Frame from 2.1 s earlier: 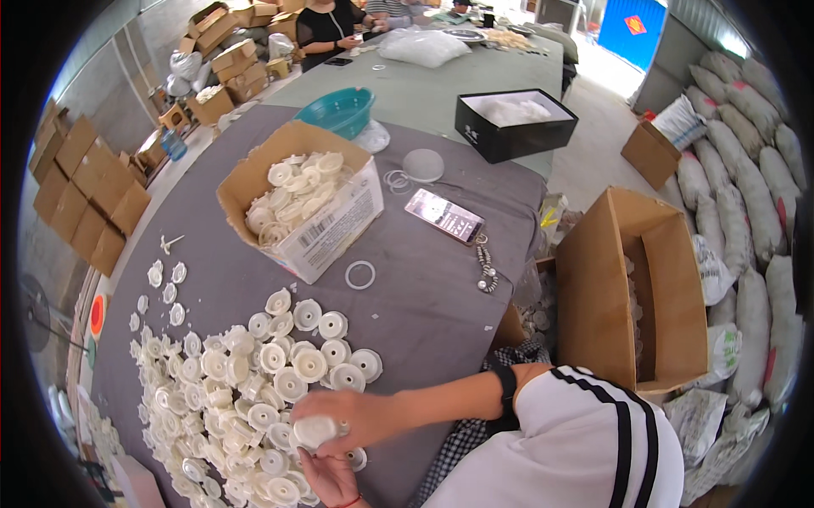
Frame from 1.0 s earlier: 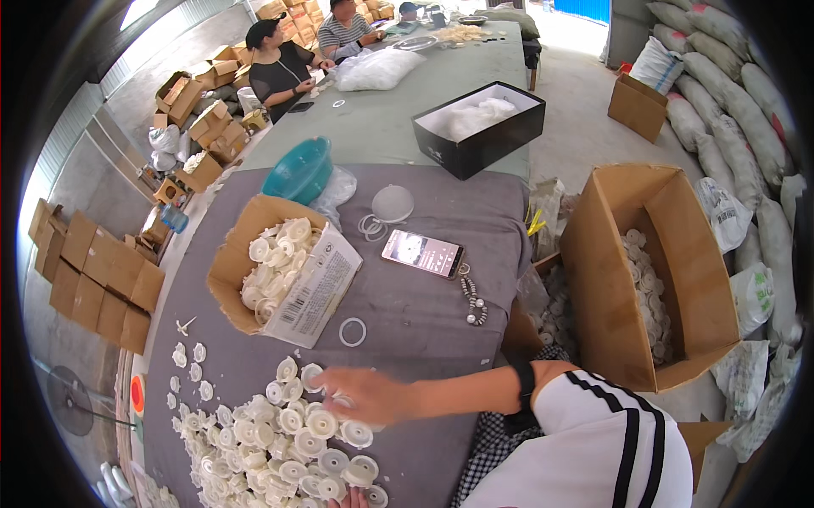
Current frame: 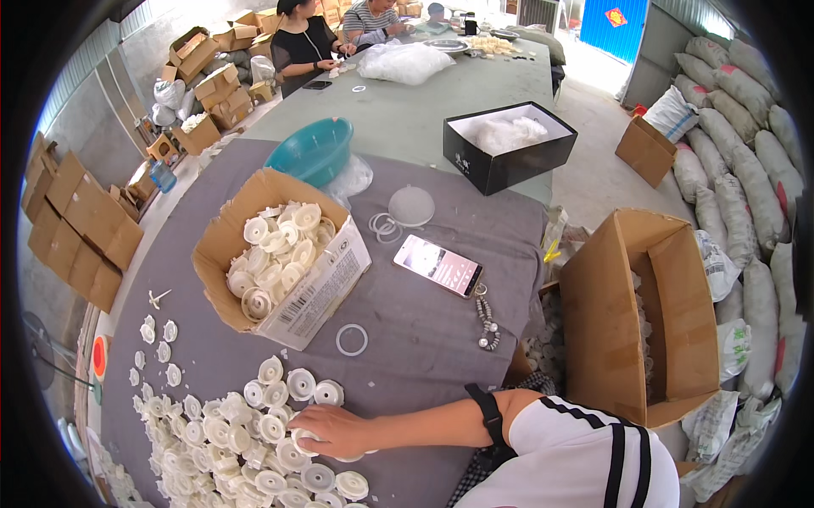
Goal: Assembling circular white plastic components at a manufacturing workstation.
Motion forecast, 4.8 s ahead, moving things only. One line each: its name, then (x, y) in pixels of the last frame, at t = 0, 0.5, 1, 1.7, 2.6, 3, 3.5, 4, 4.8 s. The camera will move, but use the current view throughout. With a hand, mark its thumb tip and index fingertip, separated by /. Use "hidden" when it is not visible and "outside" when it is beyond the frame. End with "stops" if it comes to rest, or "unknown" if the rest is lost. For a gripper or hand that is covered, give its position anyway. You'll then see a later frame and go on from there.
cream plastic disc: hidden hidden hidden hidden (348, 477) outside outside (389, 486) (409, 463)
cream plastic disc: hidden hidden hidden (336, 501) (336, 501) (336, 501) (336, 501) (336, 501) (392, 478)
right hand: (302, 443)/(294, 426) (303, 442)/(294, 426) (312, 442)/(302, 427) (303, 465)/(273, 445) (345, 477)/(332, 462) outside outside (380, 490)/(361, 484) (415, 468)/(386, 458)

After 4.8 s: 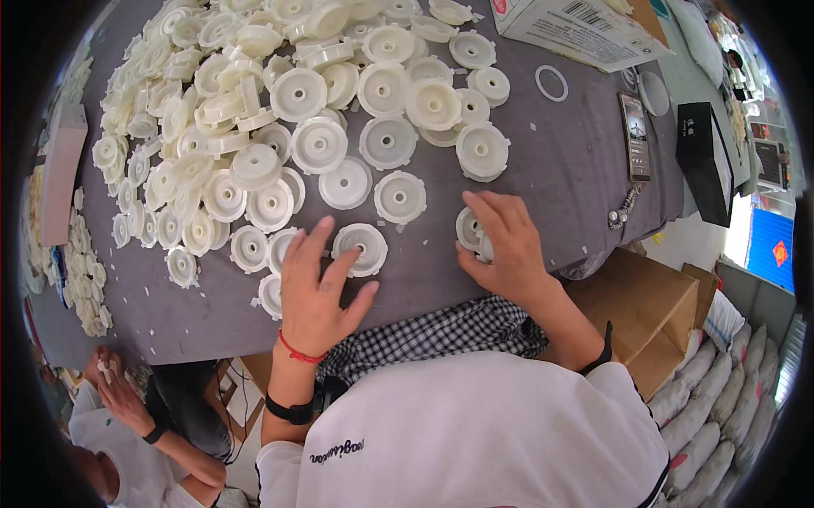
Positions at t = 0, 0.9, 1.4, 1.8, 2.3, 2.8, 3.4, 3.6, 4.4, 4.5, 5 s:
small cream plastic disc: (488, 85) (488, 85) (488, 85) (488, 85) (488, 85) (499, 108) (555, 149) (550, 166) (439, 118) (446, 134) (403, 222)
white plastic disc with tabs: (360, 249) (372, 227) (422, 241) (373, 245) (364, 226) (363, 230) (367, 225) (359, 230) (368, 231) (368, 230) (362, 222)
cream plastic disc: (476, 231) (405, 219) (464, 234) (471, 207) hidden hidden hidden hidden hidden hidden hidden
cream plastic disc: (471, 231) (395, 218) (458, 238) (492, 221) hidden hidden hidden hidden hidden hidden hidden
white plastic disc: (399, 197) (381, 223) (431, 238) (483, 233) hidden hidden hidden hidden hidden hidden hidden
left hand: (362, 281)/(357, 258) (320, 269)/(316, 247) (435, 277)/(412, 209) (368, 263)/(368, 212) (352, 235)/(360, 188) (346, 222)/(360, 191) (349, 214)/(369, 188) (341, 222)/(358, 189) (355, 222)/(372, 193) (358, 221)/(372, 193) (371, 235)/(364, 183)
right hand: (465, 242)/(470, 203) (375, 253)/(371, 200) (435, 278)/(434, 199) (503, 186)/(456, 174) (546, 51)/(531, 35) (488, 129)/(498, 85) (562, 132)/(540, 120) (532, 167)/(529, 147) (421, 150)/(437, 81) (433, 166)/(445, 100) (388, 261)/(390, 185)

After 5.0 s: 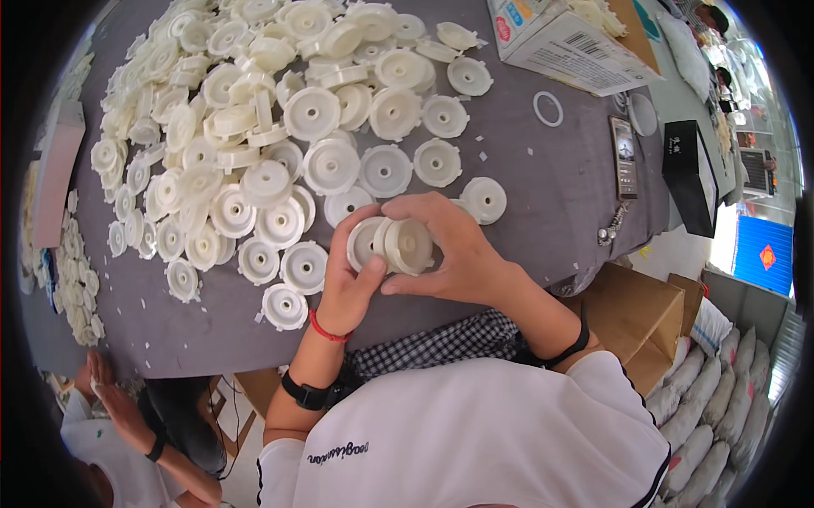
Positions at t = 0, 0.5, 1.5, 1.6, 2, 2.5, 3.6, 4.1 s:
small cream plastic disc: (410, 245) (449, 223) (672, 129) (668, 79) (530, 187) (533, 197) stops
white plastic disc with tabs: (369, 244) (363, 247) (363, 246) (360, 248) (367, 257) (367, 261) (365, 261) (394, 275)
translucent white plastic disc: (451, 225) (451, 225) (451, 225) (451, 225) (451, 225) (443, 227) (424, 204) (400, 272)
left hand: (378, 257)/(368, 205) (363, 241)/(374, 210) (362, 246)/(359, 207) (360, 245)/(355, 208) (345, 250)/(373, 223) (328, 243)/(372, 225) (314, 246)/(368, 223) (340, 265)/(383, 221)
right hand: (393, 282)/(398, 209) (463, 193)/(431, 187) (681, 114)/(669, 90) (676, 63)/(657, 47) (541, 168)/(519, 150) (440, 214)/(449, 173) (458, 221)/(466, 178) (392, 311)/(390, 235)

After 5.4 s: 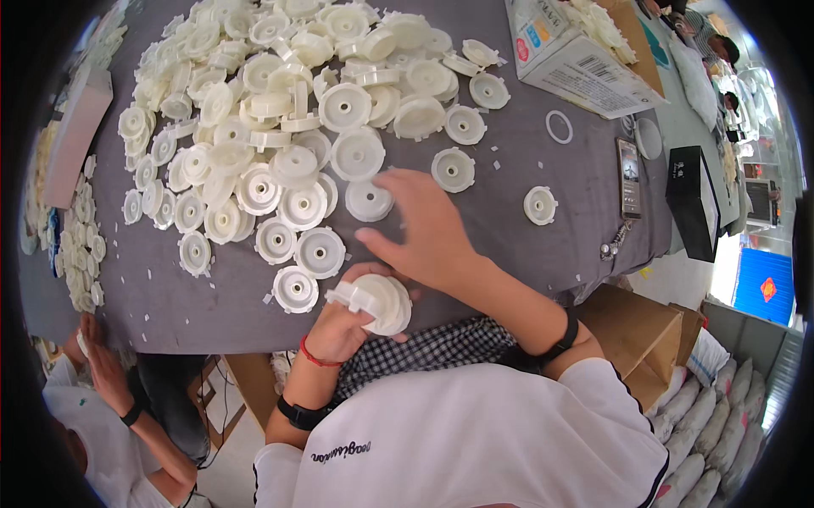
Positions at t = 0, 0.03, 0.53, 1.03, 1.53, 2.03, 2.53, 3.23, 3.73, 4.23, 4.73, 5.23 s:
white plastic disc with tabs: (384, 309) (385, 308) (388, 315) (386, 314) (387, 315) (385, 314) (410, 295) (394, 303) (423, 324) (427, 331) (431, 315) (430, 298)
left hand: (366, 309)/(390, 271) (368, 311)/(391, 274) (363, 323)/(390, 283) (368, 318)/(392, 280) (360, 320)/(388, 284) (355, 316)/(389, 274) (396, 294)/(404, 232) (379, 258)/(405, 258) (433, 293)/(437, 275) (443, 303)/(449, 297) (373, 242)/(441, 252) (455, 332)/(441, 262)
right hand: (370, 254)/(369, 204) (366, 239)/(367, 189) (521, 44)/(543, 27) (433, 260)/(421, 218) (462, 208)/(474, 170) (428, 252)/(440, 196) (485, 208)/(435, 216) (465, 214)/(429, 222) (444, 227)/(411, 211) (442, 235)/(412, 238) (442, 240)/(425, 224) (483, 217)/(440, 210)

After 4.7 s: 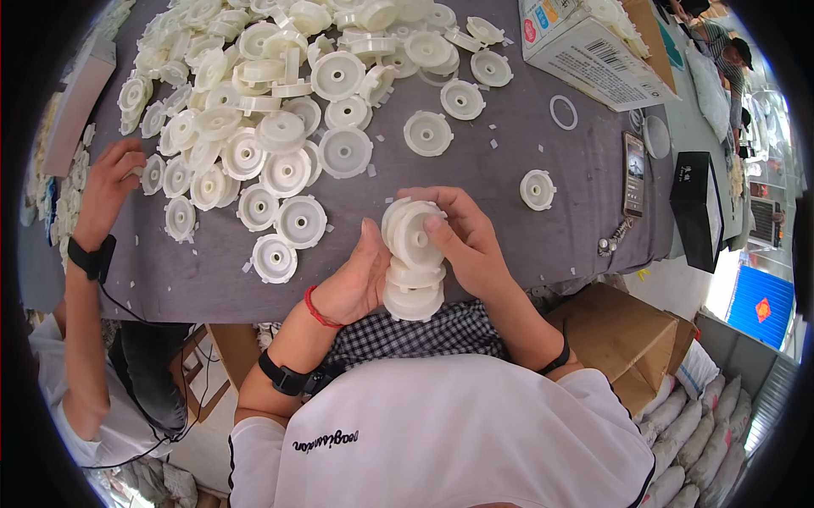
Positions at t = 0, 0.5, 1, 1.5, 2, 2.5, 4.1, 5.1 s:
smartphone with bead charm: (633, 175) (633, 175) (633, 175) (633, 175) (633, 175) (633, 175) (657, 178) (657, 194)
white plastic disc with tabs: (413, 296) (414, 278) (411, 280) (378, 300) (243, 379) hidden hidden hidden
left hand: (357, 213)/(431, 232) (438, 317)/(429, 240) (432, 323)/(430, 248) (341, 269)/(381, 239) (225, 387)/(231, 381) (306, 260)/(278, 217) (306, 249)/(290, 216) (352, 233)/(340, 222)
right hand: (431, 216)/(415, 198) (477, 197)/(432, 186) (488, 195)/(445, 191) (378, 242)/(369, 221) (271, 394)/(237, 362) (543, 184)/(550, 168) (651, 167)/(679, 173) (572, 130)/(564, 119)

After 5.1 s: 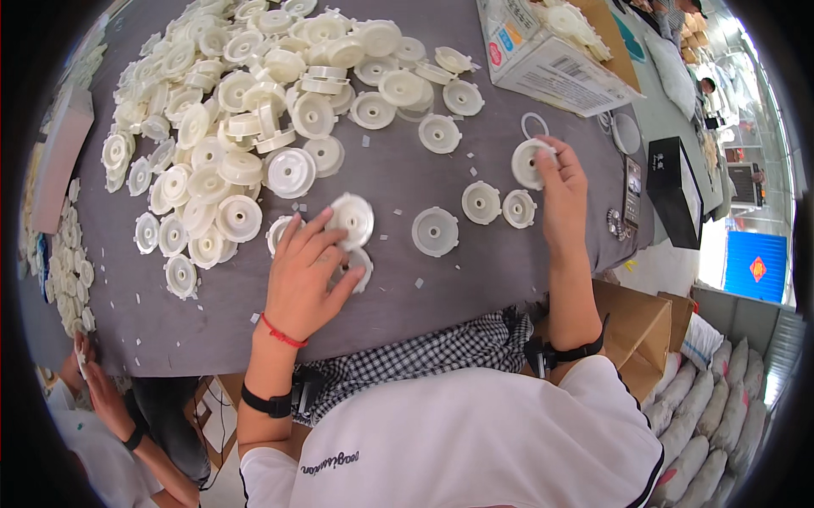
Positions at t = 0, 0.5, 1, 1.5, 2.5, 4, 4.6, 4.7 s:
small cream plastic disc: (519, 208) (519, 208) (513, 191) (405, 170) (336, 148) (634, 383) hidden hidden
left hand: (353, 273)/(341, 265) (375, 261)/(358, 200) (276, 294)/(237, 260) (280, 285)/(230, 257) (295, 319)/(270, 303) (307, 213)/(296, 175) (325, 237)/(314, 198) (341, 232)/(334, 193)
right hand: (546, 150)/(537, 140) (478, 226)/(481, 180) (503, 200)/(519, 163) (391, 202)/(401, 139) (345, 166)/(323, 127) (642, 370)/(641, 376) (642, 331)/(644, 339) (681, 310)/(683, 318)

